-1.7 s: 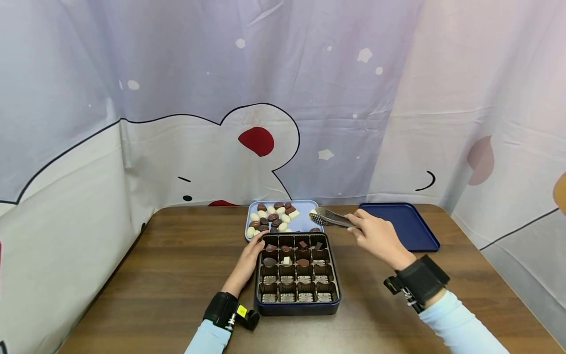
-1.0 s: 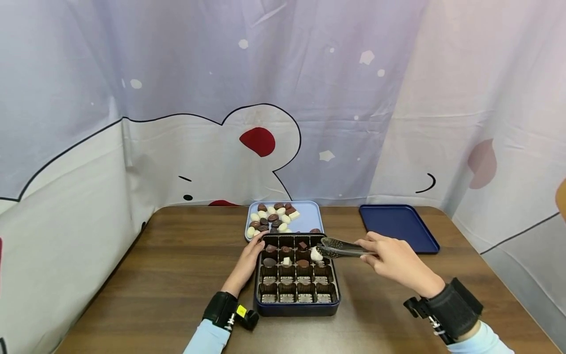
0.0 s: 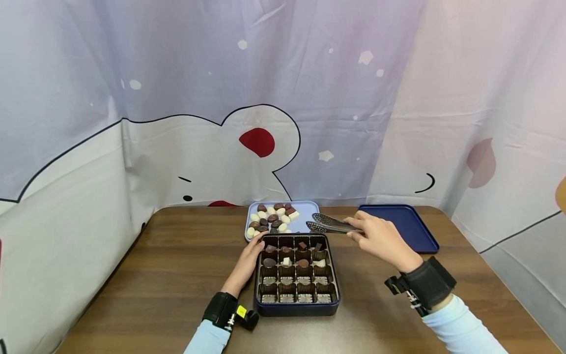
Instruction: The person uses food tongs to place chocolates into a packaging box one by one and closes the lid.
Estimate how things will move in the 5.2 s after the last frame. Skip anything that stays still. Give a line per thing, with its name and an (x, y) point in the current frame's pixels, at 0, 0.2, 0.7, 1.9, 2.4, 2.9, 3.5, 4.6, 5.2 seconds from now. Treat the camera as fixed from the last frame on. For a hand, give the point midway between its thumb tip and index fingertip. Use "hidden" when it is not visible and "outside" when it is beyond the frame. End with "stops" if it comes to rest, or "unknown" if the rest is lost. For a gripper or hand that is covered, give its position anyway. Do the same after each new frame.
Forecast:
metal food tongs: (334, 225) (325, 217) (311, 219) (310, 219) (305, 218) (293, 247) (290, 266) (304, 211) (299, 220)
white rectangular chocolate: (294, 215) (294, 215) (294, 215) (298, 215) (290, 213) (274, 245) (267, 271) (269, 279) (269, 279)
right hand: (347, 229) (339, 221) (324, 227) (323, 222) (320, 221) (310, 249) (306, 267) (318, 219) (315, 228)

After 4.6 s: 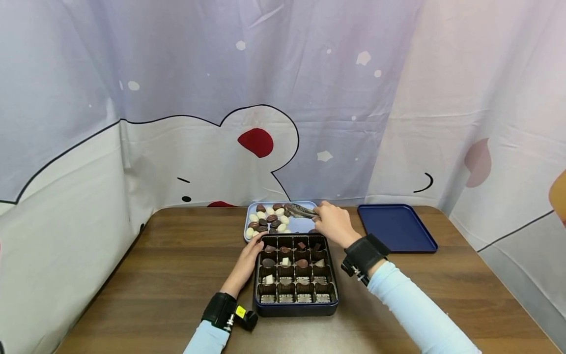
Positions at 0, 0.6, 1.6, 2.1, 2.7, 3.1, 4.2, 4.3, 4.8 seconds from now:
metal food tongs: (302, 211) (298, 221) (299, 219) (305, 221) (306, 242) (303, 261) (308, 223) (305, 221) (295, 224)
white oval chocolate: (284, 219) (284, 219) (287, 218) (288, 220) (286, 246) (284, 267) (286, 279) stops
right hand: (316, 219) (314, 228) (313, 227) (319, 224) (324, 243) (322, 260) (322, 227) (320, 224) (307, 231)

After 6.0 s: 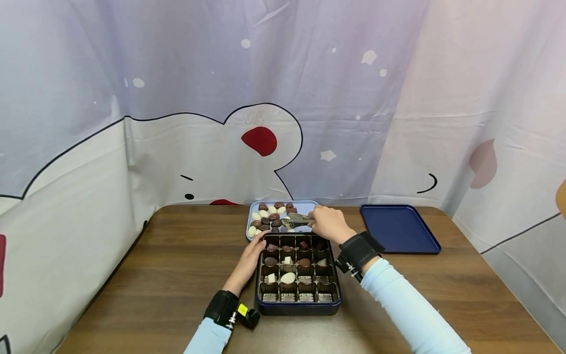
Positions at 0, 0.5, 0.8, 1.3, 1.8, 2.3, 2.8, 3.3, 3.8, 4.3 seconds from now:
metal food tongs: (298, 220) (305, 227) (315, 243) (322, 259) (324, 259) (310, 230) (311, 215) (302, 213) (301, 211) (305, 216)
white teardrop chocolate: (286, 221) (290, 229) (297, 246) (306, 265) (305, 279) stops
right hand: (312, 228) (322, 227) (331, 240) (342, 260) (338, 260) (327, 232) (324, 220) (311, 224) (310, 225) (319, 225)

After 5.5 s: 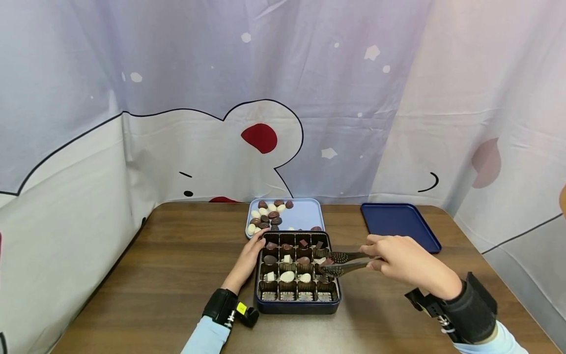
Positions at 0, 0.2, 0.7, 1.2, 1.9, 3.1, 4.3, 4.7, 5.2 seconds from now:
metal food tongs: (346, 263) (346, 265) (342, 264) (321, 236) (297, 221) (290, 217) (298, 214) (291, 249) (288, 275)
brown rectangular chocolate: (326, 264) (324, 267) (326, 277) stops
dark leaf-shaped chocolate: (277, 220) (277, 220) (277, 220) (277, 220) (277, 220) (282, 219) (282, 214) (272, 255) (269, 285)
right hand: (366, 262) (365, 265) (361, 265) (337, 239) (311, 230) (303, 225) (311, 217) (307, 245) (304, 269)

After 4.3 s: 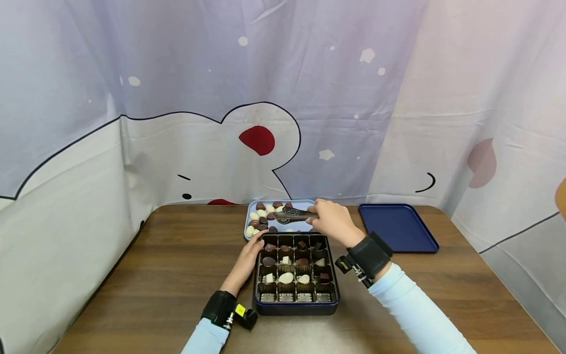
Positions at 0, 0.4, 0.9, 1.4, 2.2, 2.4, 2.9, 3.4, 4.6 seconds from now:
metal food tongs: (295, 215) (289, 250) (286, 276) (291, 251) (305, 205) (302, 205) (299, 208) (305, 208) (303, 212)
dark leaf-shaped chocolate: (280, 215) (270, 256) (267, 287) (268, 298) stops
right hand: (309, 218) (305, 246) (302, 270) (305, 247) (317, 217) (311, 216) (309, 218) (316, 216) (316, 219)

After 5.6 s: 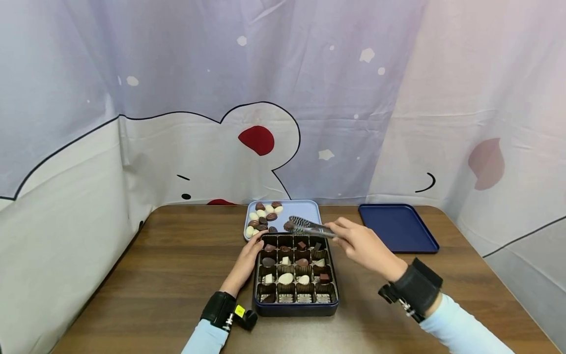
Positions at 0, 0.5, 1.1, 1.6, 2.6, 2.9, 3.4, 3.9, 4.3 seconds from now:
metal food tongs: (311, 228) (308, 284) (306, 260) (305, 215) (292, 209) (289, 210) (292, 212) (304, 213) (313, 223)
round brown chocolate: (289, 226) (284, 286) (285, 299) stops
small white rounded chocolate: (278, 209) (278, 209) (278, 209) (278, 209) (278, 209) (278, 209) (282, 211) (288, 212) (291, 224)
right hand: (331, 234) (332, 286) (328, 264) (322, 219) (301, 218) (299, 221) (305, 216) (317, 216) (330, 224)

